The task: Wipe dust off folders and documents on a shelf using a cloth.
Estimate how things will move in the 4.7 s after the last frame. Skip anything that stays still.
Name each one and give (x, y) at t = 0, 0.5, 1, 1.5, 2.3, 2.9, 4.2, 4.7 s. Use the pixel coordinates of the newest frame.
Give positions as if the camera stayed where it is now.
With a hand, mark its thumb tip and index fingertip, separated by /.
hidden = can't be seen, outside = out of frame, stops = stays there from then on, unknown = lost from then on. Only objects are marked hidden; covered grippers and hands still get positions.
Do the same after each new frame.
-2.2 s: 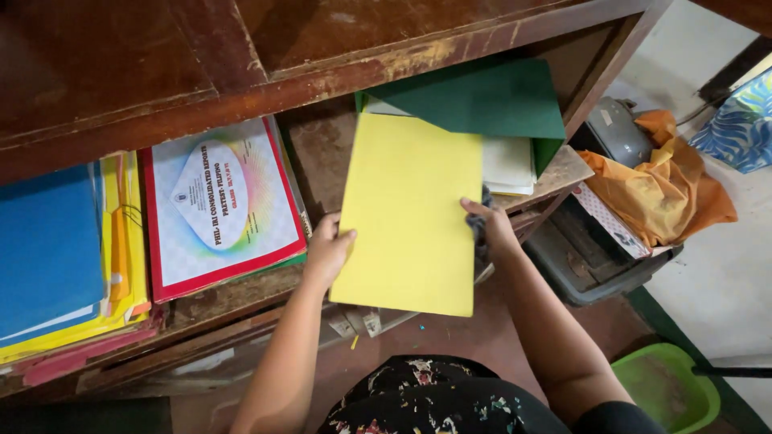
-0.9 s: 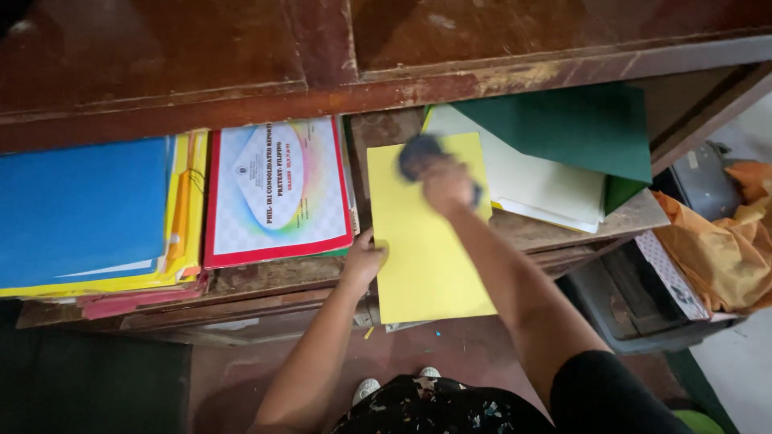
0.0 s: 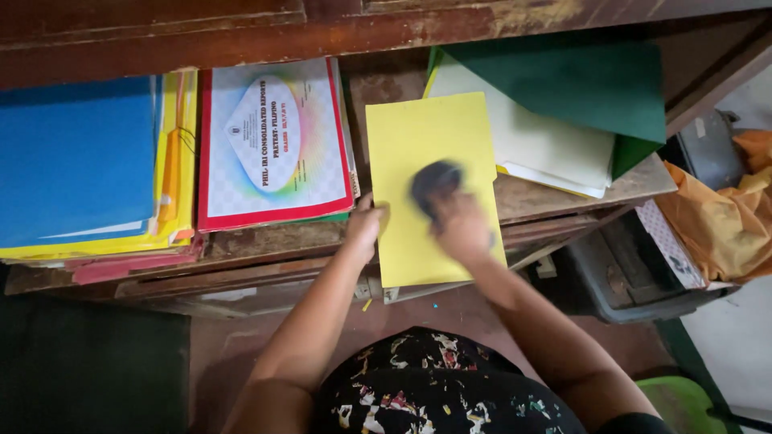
yellow folder: (434, 189) (438, 196) (460, 203) (406, 191) (400, 188) (402, 171) (453, 207) (448, 208)
gray cloth: (438, 193) (519, 207) (546, 214) (445, 210) (433, 203) (483, 191) (501, 117) (460, 175)
left hand: (387, 210)/(384, 192) (384, 214)/(384, 202) (432, 227)/(401, 196) (392, 166)/(421, 170) (399, 219)/(393, 216) (396, 231)/(386, 219) (410, 213)/(406, 203) (404, 213)/(399, 203)
right hand: (436, 226)/(432, 198) (501, 224)/(544, 192) (540, 220)/(549, 225) (444, 232)/(443, 190) (442, 236)/(430, 196) (486, 214)/(486, 175) (492, 141)/(500, 113) (463, 202)/(460, 173)

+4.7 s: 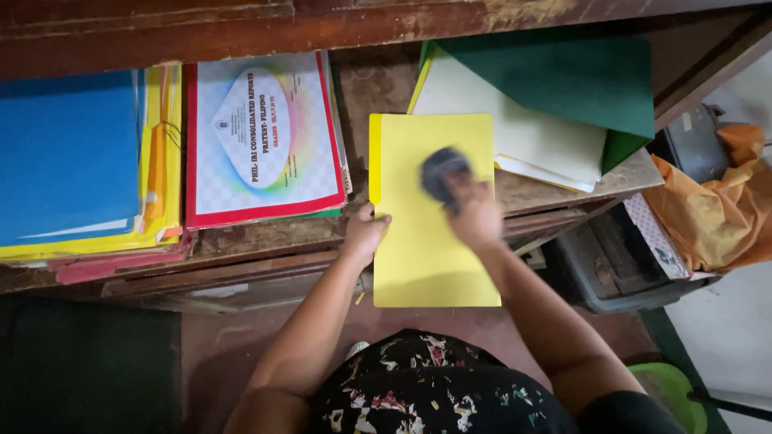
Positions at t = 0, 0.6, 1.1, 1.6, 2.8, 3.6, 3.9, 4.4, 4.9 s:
yellow folder: (434, 211) (435, 196) (396, 168) (450, 158) (424, 152) (240, 152) (146, 160) (91, 155) (96, 154)
gray cloth: (446, 178) (444, 209) (423, 214) (473, 193) (485, 204) (279, 230) (181, 236) (113, 208) (123, 194)
left hand: (390, 216)/(385, 206) (394, 218)/(391, 207) (367, 191)/(363, 179) (422, 187)/(444, 158) (382, 204)/(362, 184) (196, 207)/(153, 185) (86, 214)/(43, 196) (22, 191)/outside (46, 187)/outside
right hand: (449, 206)/(446, 177) (452, 240)/(445, 201) (435, 251)/(427, 212) (437, 199)/(470, 148) (476, 205)/(488, 170) (289, 246)/(287, 185) (194, 256)/(184, 194) (116, 221)/(114, 169) (162, 210)/(115, 184)

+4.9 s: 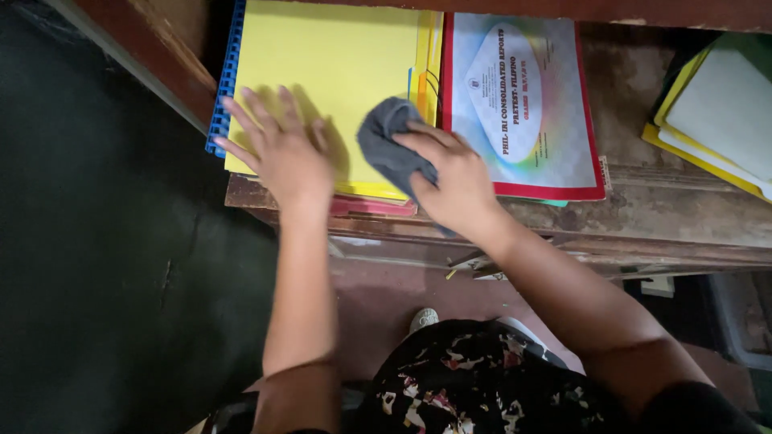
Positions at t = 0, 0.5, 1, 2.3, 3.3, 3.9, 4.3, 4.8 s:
yellow folder: (326, 94) (322, 110) stops
gray cloth: (396, 147) (492, 168) (605, 201) outside (765, 266) (663, 243) (764, 178) (659, 185)
white folder: (730, 108) (730, 108) (730, 108) outside (768, 227) outside outside outside
left hand: (314, 120)/(279, 87) (441, 200)/(417, 147) (567, 262)/(563, 199) (658, 185)/(642, 176) (634, 191)/(606, 148) (605, 243)/(580, 228) (613, 242)/(605, 223) (607, 240)/(602, 221)
right hand: (420, 172)/(396, 136) (496, 209)/(485, 172) (596, 244)/(597, 201) outside (733, 287)/outside (645, 272)/(653, 236) (728, 194)/(747, 161) (639, 210)/(636, 177)

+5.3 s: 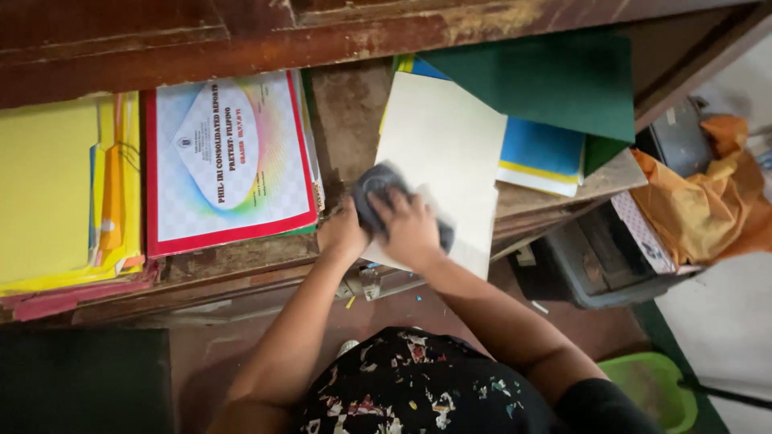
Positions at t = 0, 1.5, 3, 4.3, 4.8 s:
gray cloth: (388, 203) (522, 230) (429, 243) (391, 193) (356, 177)
white folder: (437, 175) (401, 164) (378, 208) (399, 202) (396, 196)
left hand: (368, 223)/(354, 205) (354, 237)/(348, 200) (287, 258)/(312, 243) (361, 229)/(351, 221) (361, 234)/(354, 219)
right hand: (379, 235)/(369, 194) (515, 223)/(528, 214) (441, 234)/(428, 237) (392, 214)/(368, 194) (363, 202)/(337, 182)

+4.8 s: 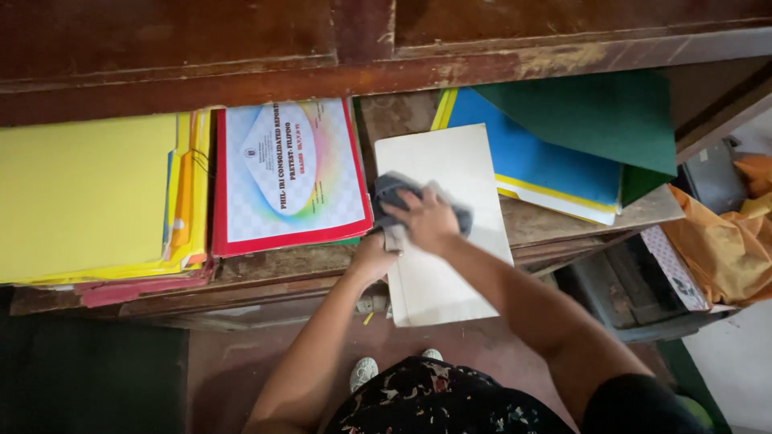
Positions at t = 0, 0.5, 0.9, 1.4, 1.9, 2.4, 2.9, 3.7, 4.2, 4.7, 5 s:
gray cloth: (404, 203) (388, 168) (477, 179) (450, 234) (438, 222) (502, 201) (500, 206) (472, 211) (460, 209) (538, 259) (566, 223)
white folder: (443, 223) (437, 230) (432, 231) (430, 212) (432, 189) (439, 181) (441, 185) (428, 192) (439, 195) (405, 196) (389, 193)
left hand: (407, 259)/(398, 243) (391, 255)/(385, 247) (391, 253)/(384, 248) (400, 246)/(396, 233) (403, 222)/(396, 216) (407, 216)/(402, 215) (407, 223)/(404, 216) (395, 224)/(392, 215) (430, 209)/(428, 204) (288, 200)/(282, 193) (268, 208)/(259, 199)
right hand: (409, 227)/(385, 206) (380, 191)/(366, 176) (472, 202)/(464, 174) (464, 267)/(452, 259) (434, 244)/(433, 234) (497, 221)/(484, 200) (510, 229)/(495, 220) (468, 238)/(458, 215) (440, 232)/(457, 204) (501, 236)/(514, 230) (558, 214)/(573, 217)

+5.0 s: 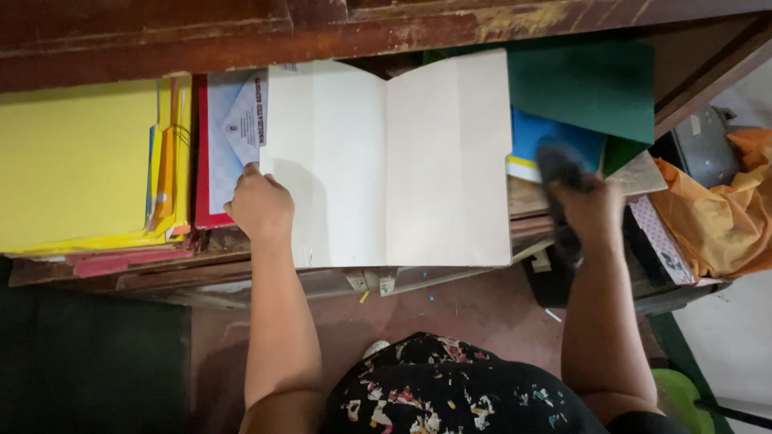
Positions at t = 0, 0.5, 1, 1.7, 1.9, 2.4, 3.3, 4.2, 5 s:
gray cloth: (560, 193) (426, 192) (420, 178) (397, 155) (411, 196) (422, 216) (419, 182) (394, 204) (529, 196)
white folder: (386, 166) (383, 164) (390, 165) (385, 169) (380, 166) (383, 166) (399, 164) (414, 154) (450, 149)
left hand: (267, 181)/(258, 173) (398, 226)/(396, 200) (412, 244)/(403, 205) (402, 238)/(401, 204) (398, 241)/(397, 209) (399, 254)/(398, 249) (317, 193)/(310, 150) (317, 175)/(306, 155) (391, 127)/(373, 84)
right hand: (552, 183)/(567, 187) (427, 216)/(409, 189) (425, 198)/(402, 178) (396, 175)/(381, 160) (422, 220)/(403, 202) (434, 248)/(413, 225) (425, 205)/(411, 176) (409, 224)/(385, 207) (533, 192)/(530, 195)

